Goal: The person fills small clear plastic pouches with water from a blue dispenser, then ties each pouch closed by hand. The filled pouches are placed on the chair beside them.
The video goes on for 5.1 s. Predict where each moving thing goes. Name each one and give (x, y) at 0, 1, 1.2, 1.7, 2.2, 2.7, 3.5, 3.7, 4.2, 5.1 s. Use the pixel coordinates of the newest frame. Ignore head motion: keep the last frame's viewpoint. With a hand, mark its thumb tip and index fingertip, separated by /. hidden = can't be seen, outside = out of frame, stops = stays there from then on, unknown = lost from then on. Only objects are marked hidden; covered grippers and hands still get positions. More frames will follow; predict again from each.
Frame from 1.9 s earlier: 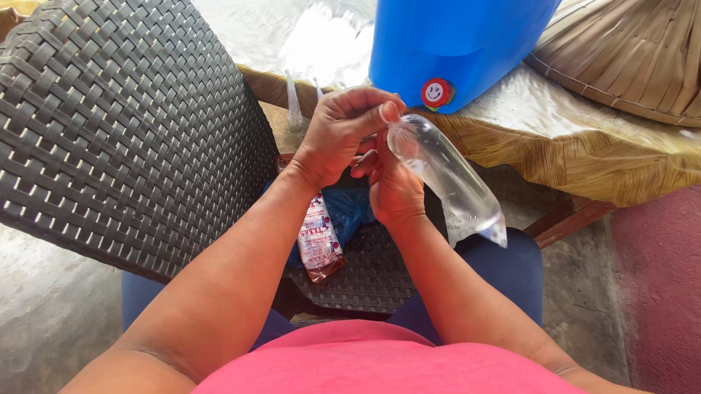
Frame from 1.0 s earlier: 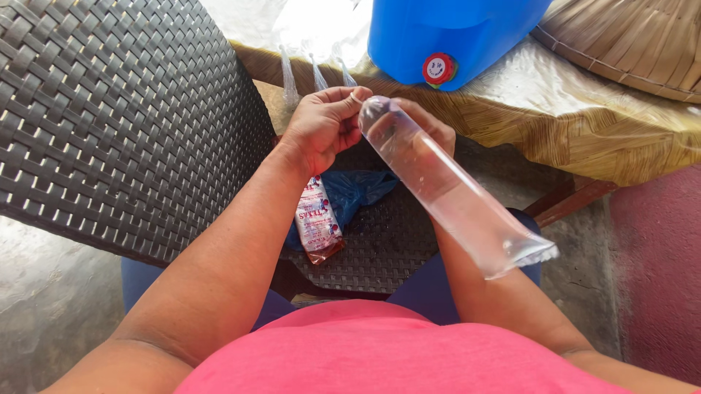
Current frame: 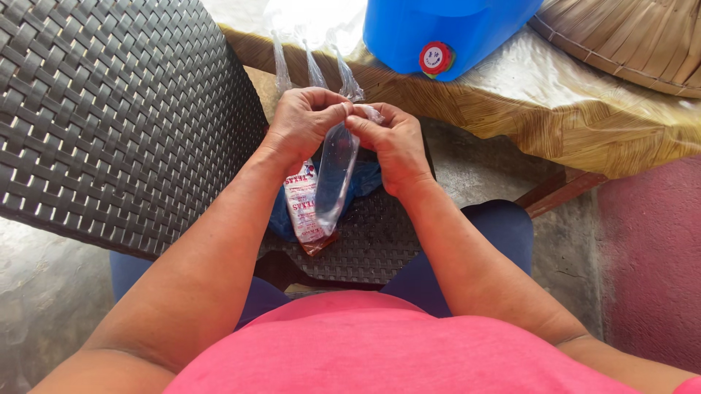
water-filled clear pouch: (336, 175) (367, 172) (367, 172) (366, 168) (361, 175) (370, 140) (373, 79) (378, 89) (378, 115) (333, 193)
left hand: (348, 107)/(351, 106) (382, 124)/(382, 116) (374, 122)/(382, 116) (376, 144)/(378, 134) (367, 143)/(366, 147) (372, 123)/(371, 126) (369, 95)/(381, 88) (371, 111)/(381, 98) (370, 154)/(379, 128) (341, 149)/(364, 160)
right hand: (352, 120)/(353, 114) (387, 129)/(387, 128) (383, 124)/(380, 122) (382, 138)/(378, 139) (379, 152)/(379, 144) (376, 126)/(381, 122) (374, 59)/(367, 66) (382, 59)/(374, 74) (380, 80)/(374, 95) (315, 160)/(316, 173)

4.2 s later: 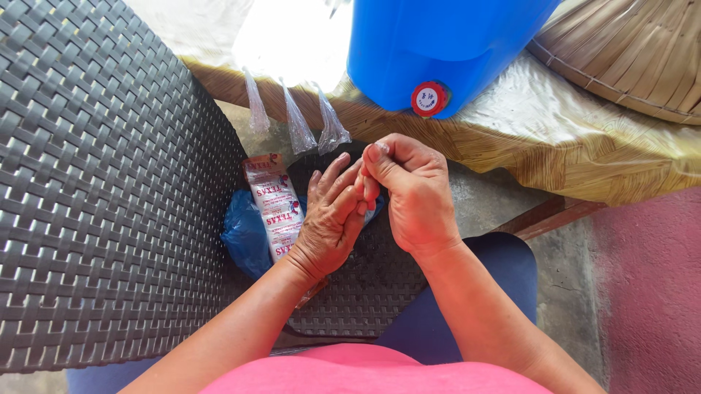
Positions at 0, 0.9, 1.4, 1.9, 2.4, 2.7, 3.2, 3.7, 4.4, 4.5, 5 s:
water-filled clear pouch: (371, 206) (323, 338) (282, 322) (218, 82) (261, 56) (267, 67) (235, 69) (221, 77) stops
red and white Texas bag packet: (279, 217) (279, 217) (279, 217) (279, 217) (279, 217) (279, 217) (279, 217) (279, 217) (292, 228) (293, 225) (304, 210)
blue plastic bag: (248, 232) (248, 232) (248, 232) (248, 232) (248, 232) (248, 232) (248, 232) (334, 247) (281, 349) stops
left hand: (362, 206)/(371, 180) (332, 203)/(356, 210) (319, 206)/(326, 200) (254, 91)/(219, 55) (256, 94)/(247, 56) (271, 106)/(260, 63) (272, 131)/(259, 64) (329, 232)/(336, 214) (301, 235)/(285, 214) (299, 229)/(283, 211) (333, 246)/(337, 210)
right hand: (370, 148)/(365, 163) (306, 242)/(308, 253) (340, 194)/(329, 197) (259, 100)/(252, 94) (264, 113)/(262, 104) (270, 119)/(268, 112) (292, 145)/(287, 141) (354, 218)/(352, 216) (339, 238)/(343, 236) (336, 261)/(346, 258) (358, 222)/(352, 217)

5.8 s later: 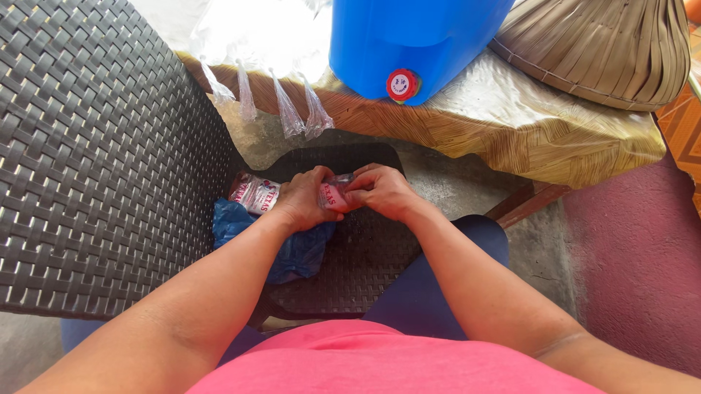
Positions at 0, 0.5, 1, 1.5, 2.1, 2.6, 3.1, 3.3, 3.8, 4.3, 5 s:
clear plastic pouch: hidden hidden hidden hidden (354, 201) (360, 172) (322, 165) (322, 170) (324, 193) (337, 225) (330, 233)
red and white Texas bag packet: (287, 195) (279, 202) (273, 209) (270, 215) (276, 213) (261, 208) (286, 219) stops
stack of empty clear pouches: hidden hidden hidden (343, 209) (354, 219) (366, 220) (387, 241) stops
left hand: (340, 220)/(329, 177) (348, 221)/(333, 193) (354, 212)/(338, 181) (335, 213)/(330, 202) (355, 216)/(350, 196) (330, 235)/(330, 212) (325, 151)/(329, 152) (309, 146)/(315, 147) (276, 182)/(291, 182) (335, 189)/(311, 204) (355, 214)/(345, 180)
right hand: (351, 198)/(350, 191) (350, 198)/(351, 192) (354, 193)/(355, 193) (362, 191)/(364, 188) (356, 186)/(358, 187) (394, 116)/(390, 118) (380, 152)/(350, 179) (365, 177)/(345, 183) (385, 181)/(381, 179) (382, 214)/(375, 208) (358, 200)/(355, 193)

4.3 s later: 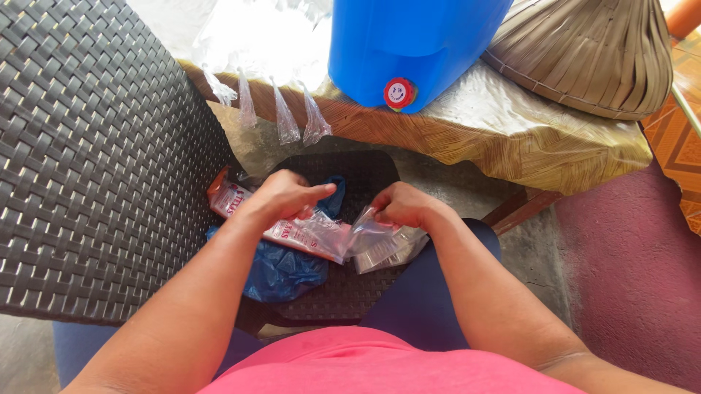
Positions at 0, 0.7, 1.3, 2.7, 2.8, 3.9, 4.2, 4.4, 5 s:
clear plastic pouch: (334, 230) (326, 238) (330, 213) (331, 185) (330, 185) (367, 175) (367, 166) (364, 166) (361, 155)
left hand: (331, 194)/(308, 209) (352, 219)/(342, 185) (354, 172)/(346, 180) (343, 150)/(350, 145) (340, 147)/(349, 141) (384, 117)/(384, 116) (385, 107)/(391, 106) (386, 110)/(390, 111) (382, 115)/(385, 109)
right hand: (379, 219)/(371, 213) (355, 205)/(352, 198) (355, 171)/(351, 176) (364, 149)/(358, 150) (364, 148)/(357, 152) (407, 110)/(408, 115) (395, 106)/(407, 82) (387, 116)/(397, 79) (399, 109)/(376, 78)

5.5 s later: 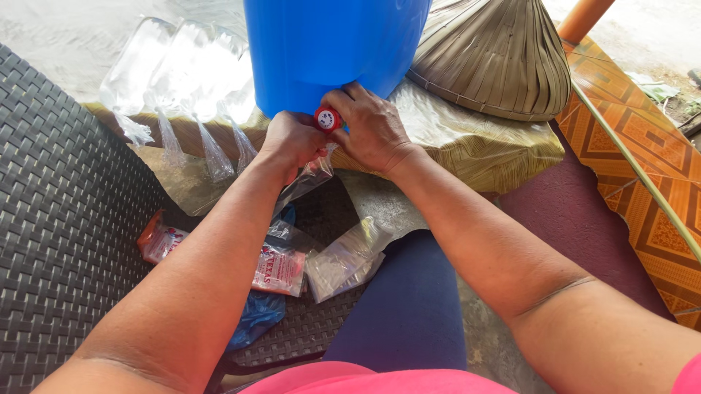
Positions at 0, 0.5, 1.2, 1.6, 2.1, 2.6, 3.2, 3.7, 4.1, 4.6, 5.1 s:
clear plastic pouch: (307, 181) (309, 182) (318, 192) (318, 192) (314, 195) stops

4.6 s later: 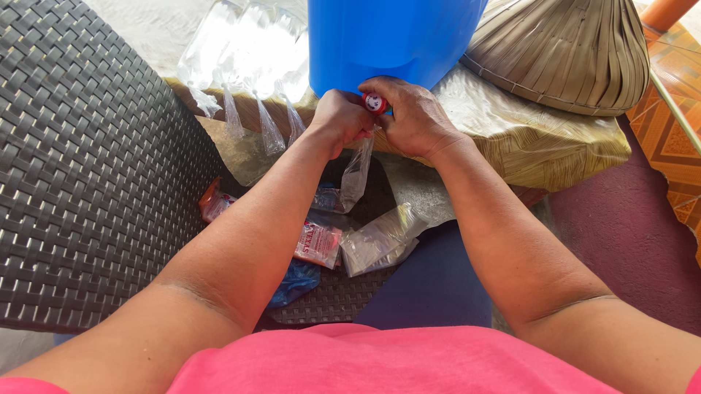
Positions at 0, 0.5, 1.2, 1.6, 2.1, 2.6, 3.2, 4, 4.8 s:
clear plastic pouch: (355, 175) (354, 174) (352, 174) (351, 174) (351, 175) (352, 174) (350, 179) (336, 179) (325, 182)
left hand: (372, 124)/(375, 114) (371, 125)/(373, 116) (368, 128)/(371, 118) (368, 128)/(371, 112) (365, 131)/(372, 110) (366, 132)/(370, 111) (362, 141)/(367, 129) (331, 135)/(343, 88) (348, 152)/(341, 144)
right hand: (375, 116)/(363, 87) (381, 112)/(363, 87) (373, 120)/(368, 90) (377, 121)/(377, 90) (368, 118)/(374, 92) (383, 114)/(364, 87) (391, 135)/(390, 105) (344, 112)/(352, 115) (349, 90)/(351, 97)

